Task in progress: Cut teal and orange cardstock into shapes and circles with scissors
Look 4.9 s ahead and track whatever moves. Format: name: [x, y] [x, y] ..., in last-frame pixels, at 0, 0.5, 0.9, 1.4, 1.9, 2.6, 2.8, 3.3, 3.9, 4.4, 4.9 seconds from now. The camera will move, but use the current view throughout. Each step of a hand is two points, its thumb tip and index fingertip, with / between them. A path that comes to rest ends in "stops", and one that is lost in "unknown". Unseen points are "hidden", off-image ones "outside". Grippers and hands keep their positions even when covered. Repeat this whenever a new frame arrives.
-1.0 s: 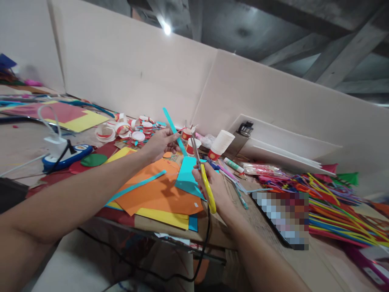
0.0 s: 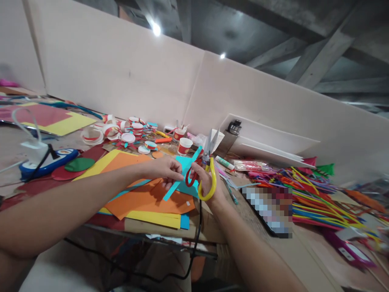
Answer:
teal cardstock strip: [184, 173] [186, 176] [183, 178] [184, 180] [184, 181] [186, 181] [185, 184] stops
teal cardstock strip: [129, 189] [129, 189] [129, 189] [128, 193] [132, 192] [132, 191] [137, 193] [135, 207] [124, 208] [123, 212] [122, 216]
left hand: [187, 179]/[177, 179] [165, 167]/[161, 167] [147, 189]/[148, 176] [149, 189]/[151, 185] [148, 189]/[150, 186] [152, 187]/[152, 185] [160, 186]/[157, 184] [158, 186]/[157, 186] [151, 187]/[150, 187] [151, 188]/[151, 189] [153, 190]/[153, 188]

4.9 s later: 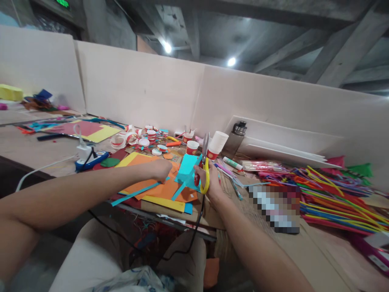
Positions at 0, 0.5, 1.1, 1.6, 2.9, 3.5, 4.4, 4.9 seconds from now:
yellow and red handled scissors: [204, 162] [205, 162] [206, 162] [205, 162] [205, 161] [206, 158] [211, 161] [217, 162]
teal cardstock strip: [187, 179] [187, 180] [188, 179] [187, 178] [186, 179] [179, 190] stops
teal cardstock strip: [139, 192] [144, 187] [177, 175] [183, 175] [178, 173] [171, 172] [190, 148] [196, 146]
left hand: [163, 182]/[162, 181] [161, 181]/[162, 182] [190, 152]/[186, 152] [192, 157]/[188, 156] [191, 157]/[187, 160] [193, 164]/[191, 166] [175, 128]/[181, 137] [186, 142]/[187, 148]
right hand: [193, 165]/[199, 163] [194, 165]/[200, 163] [195, 163]/[200, 163] [193, 163]/[197, 164] [194, 163]/[199, 162] [195, 159]/[200, 154] [200, 161]/[204, 156] [206, 158]/[209, 158]

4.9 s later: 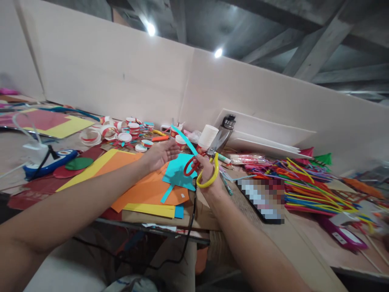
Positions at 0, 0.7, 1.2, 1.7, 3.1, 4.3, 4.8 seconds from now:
yellow and red handled scissors: [210, 159] [185, 162] [184, 164] stops
teal cardstock strip: [187, 142] [160, 124] [161, 126] [161, 125] [163, 126] [168, 131] [168, 134]
left hand: [175, 137]/[176, 144] [169, 133]/[166, 137] [170, 134]/[167, 138] [170, 135]/[166, 139] [170, 135]/[166, 139] [174, 140]/[172, 144] [170, 132]/[168, 139]
right hand: [198, 154]/[201, 154] [176, 163]/[181, 165] [177, 163]/[182, 171] [177, 163]/[182, 170] [177, 164]/[184, 172] stops

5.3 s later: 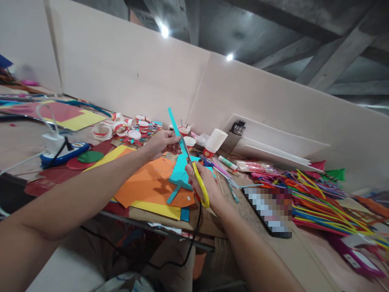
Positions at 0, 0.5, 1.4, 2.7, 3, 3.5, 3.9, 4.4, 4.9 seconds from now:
teal cardstock strip: [177, 132] [178, 135] [180, 139] [181, 140] [182, 141] [181, 142] [179, 140] [182, 144] [180, 140]
left hand: [183, 138]/[177, 143] [184, 137]/[177, 143] [187, 140]/[179, 146] [187, 142]/[179, 145] [188, 141]/[179, 145] [183, 135]/[177, 141] [178, 132]/[174, 135] [183, 137]/[177, 142] [180, 134]/[176, 138]

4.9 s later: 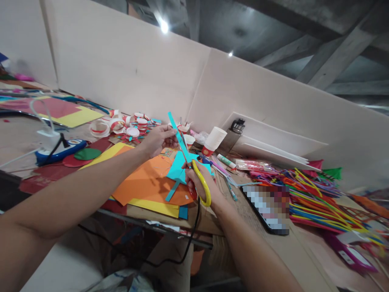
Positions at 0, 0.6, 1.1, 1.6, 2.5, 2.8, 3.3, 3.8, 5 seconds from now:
teal cardstock strip: [179, 138] [181, 140] [183, 143] [183, 144] [184, 146] [186, 149] [186, 148] [184, 151] [187, 154]
left hand: [179, 131]/[175, 135] [182, 134]/[176, 138] [184, 138]/[178, 142] [185, 137]/[178, 141] [186, 139]/[179, 143] [187, 142]/[181, 146] [187, 142]/[181, 146] [181, 134]/[175, 137] [183, 135]/[178, 140]
right hand: [186, 172]/[184, 170] [185, 170]/[188, 171] [187, 173]/[189, 171] [186, 173]/[188, 170] [187, 175]/[187, 172] [189, 179]/[187, 171] [189, 178]/[187, 173] [186, 181]/[186, 174] [185, 177]/[185, 175]

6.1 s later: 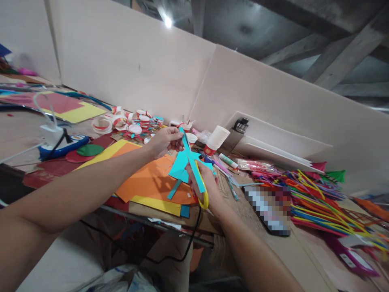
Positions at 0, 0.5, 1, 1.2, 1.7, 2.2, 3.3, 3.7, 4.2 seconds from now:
yellow and red handled scissors: [195, 166] [196, 167] [195, 167] [194, 167] [195, 167] hidden [222, 159] [214, 160] [212, 159]
teal cardstock strip: [191, 160] [193, 167] [192, 168] [192, 170] [193, 171] [195, 162] [179, 154] [175, 169] [181, 164]
left hand: [187, 133]/[179, 138] [189, 137]/[182, 141] [187, 134]/[181, 138] [188, 136]/[181, 140] [188, 137]/[183, 142] [183, 131]/[179, 134] [181, 144]/[180, 148] [190, 165]/[186, 167] [191, 156]/[184, 158]

